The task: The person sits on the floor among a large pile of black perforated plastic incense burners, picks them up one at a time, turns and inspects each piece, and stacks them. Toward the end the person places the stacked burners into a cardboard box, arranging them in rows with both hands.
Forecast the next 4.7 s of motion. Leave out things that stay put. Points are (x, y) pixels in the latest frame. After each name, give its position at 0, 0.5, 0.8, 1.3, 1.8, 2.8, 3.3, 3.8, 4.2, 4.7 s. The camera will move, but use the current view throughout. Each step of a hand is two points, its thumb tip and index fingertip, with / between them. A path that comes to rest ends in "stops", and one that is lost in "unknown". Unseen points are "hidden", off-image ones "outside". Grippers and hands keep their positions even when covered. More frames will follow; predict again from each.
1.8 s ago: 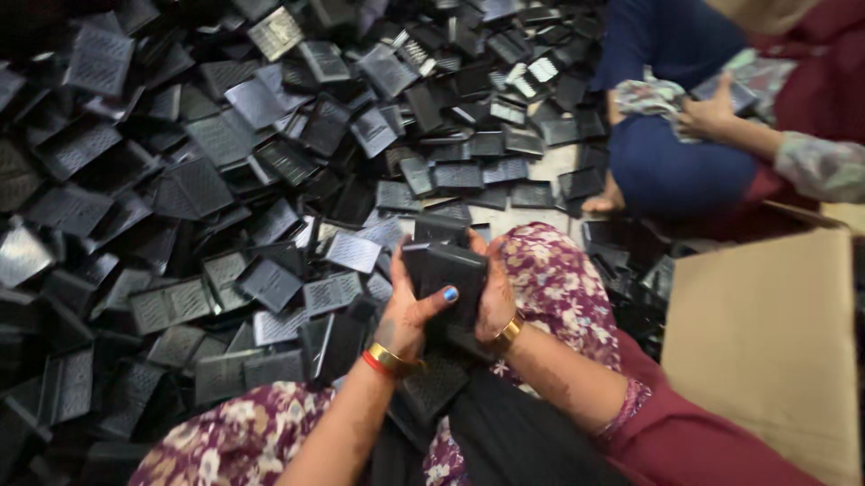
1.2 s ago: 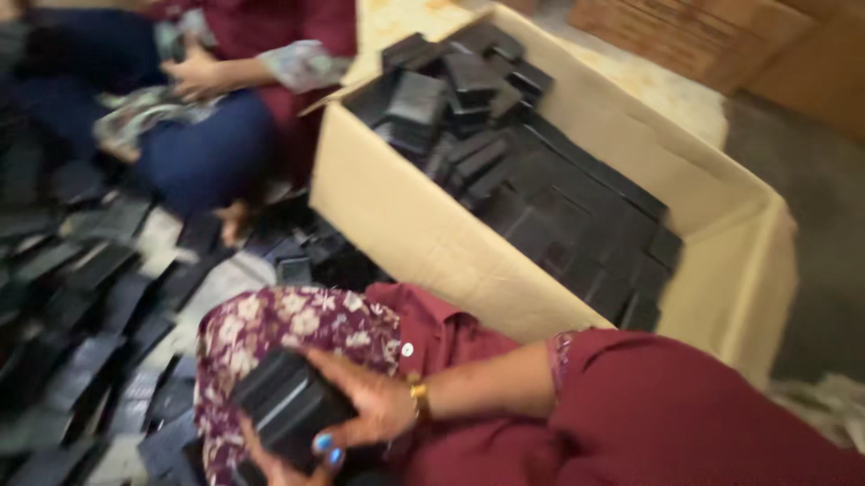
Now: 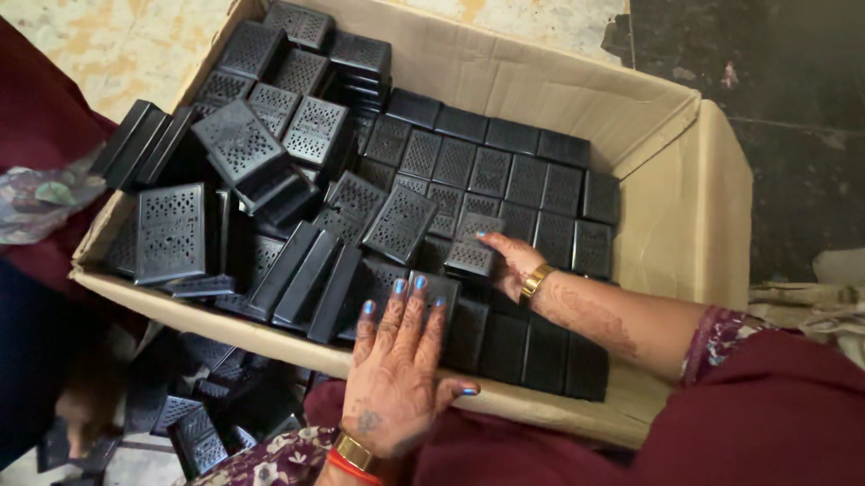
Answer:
stack of black incense burners: (474, 247) (450, 253) (445, 249) (445, 249) hidden hidden hidden hidden hidden hidden
stack of black incense burners: (308, 277) (308, 277) (308, 277) (319, 267) (412, 274) (439, 230) stops
stack of black incense burners: (172, 232) (172, 232) (172, 232) (172, 232) (172, 232) (218, 217) (231, 220) (320, 252) (430, 87) (397, 124)
left hand: (472, 386)/(437, 298) (448, 386)/(426, 324) (363, 310)/(313, 257) (354, 317)/(289, 252) (404, 301)/(342, 246) (240, 238)/(184, 237) (219, 227)/(198, 236) (316, 315)/(246, 238) (365, 310)/(271, 247) (379, 329)/(295, 265)
right hand: (483, 237)/(476, 236) (464, 234)/(464, 242) (452, 211)/(451, 222) (452, 211)/(450, 225) (443, 266)/(434, 200) (454, 238)/(468, 192) (258, 190)/(250, 215) (348, 252)/(343, 223) (432, 70)/(433, 73) (391, 113)/(391, 113)

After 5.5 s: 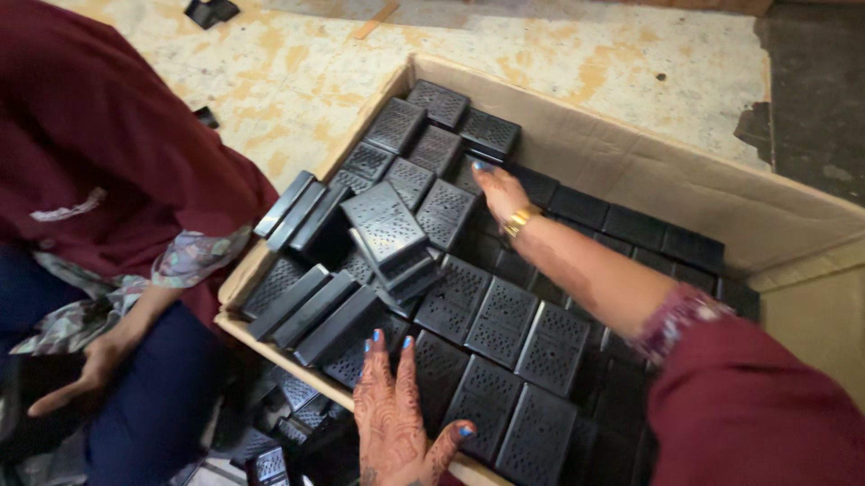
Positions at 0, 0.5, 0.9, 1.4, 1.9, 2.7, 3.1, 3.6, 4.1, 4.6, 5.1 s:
stack of black incense burners: (385, 228) (385, 222) (394, 214) (477, 139) (484, 163) (472, 160) (472, 160) (472, 160) (472, 160) hidden hidden
black perforated incense burner: (323, 223) (323, 223) (323, 223) (323, 223) (323, 223) (323, 223) (323, 223) (307, 241) (432, 110) (474, 144) (489, 125)
black perforated incense burner: hidden hidden hidden hidden hidden hidden hidden hidden hidden (410, 140) (426, 169)
left hand: (475, 426)/(402, 339) (422, 304)/(377, 262) (432, 322)/(384, 265) (443, 370)/(388, 307) (447, 370)/(393, 308) (449, 357)/(395, 306) (450, 356)/(396, 304) (444, 357)/(397, 312) (327, 384)/(272, 361) (330, 401)/(262, 388) (329, 404)/(258, 399)
right hand: (467, 170)/(472, 177) (403, 191)/(420, 204) (411, 190)/(410, 199) (490, 134)/(486, 133) (483, 164)/(481, 164) (392, 204)/(382, 145) (383, 212)/(376, 180) (355, 242)/(342, 207) (450, 89)/(454, 73) (452, 110)/(457, 95) (424, 202)/(402, 123)

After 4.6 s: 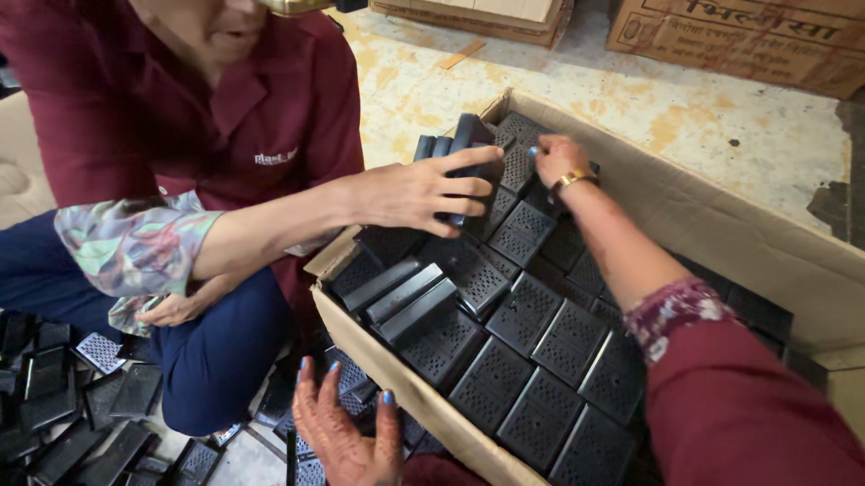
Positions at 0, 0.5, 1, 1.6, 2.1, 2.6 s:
black perforated incense burner: (547, 182) (570, 167) hidden hidden hidden hidden
black perforated incense burner: (484, 169) (498, 197) (509, 171) (551, 184) stops
stack of black incense burners: (439, 155) (439, 155) (439, 155) (439, 155) (413, 207) (501, 102)
left hand: (388, 394)/(333, 368) (387, 397)/(327, 378) (378, 409)/(315, 392) (398, 404)/(331, 373) (444, 336)/(410, 228) (432, 338)/(405, 249)
right hand: (530, 147)/(536, 135) (493, 227)/(487, 152) (536, 165)/(534, 143) (545, 170)/(568, 150) (470, 162)/(418, 162) (522, 129)/(527, 65)

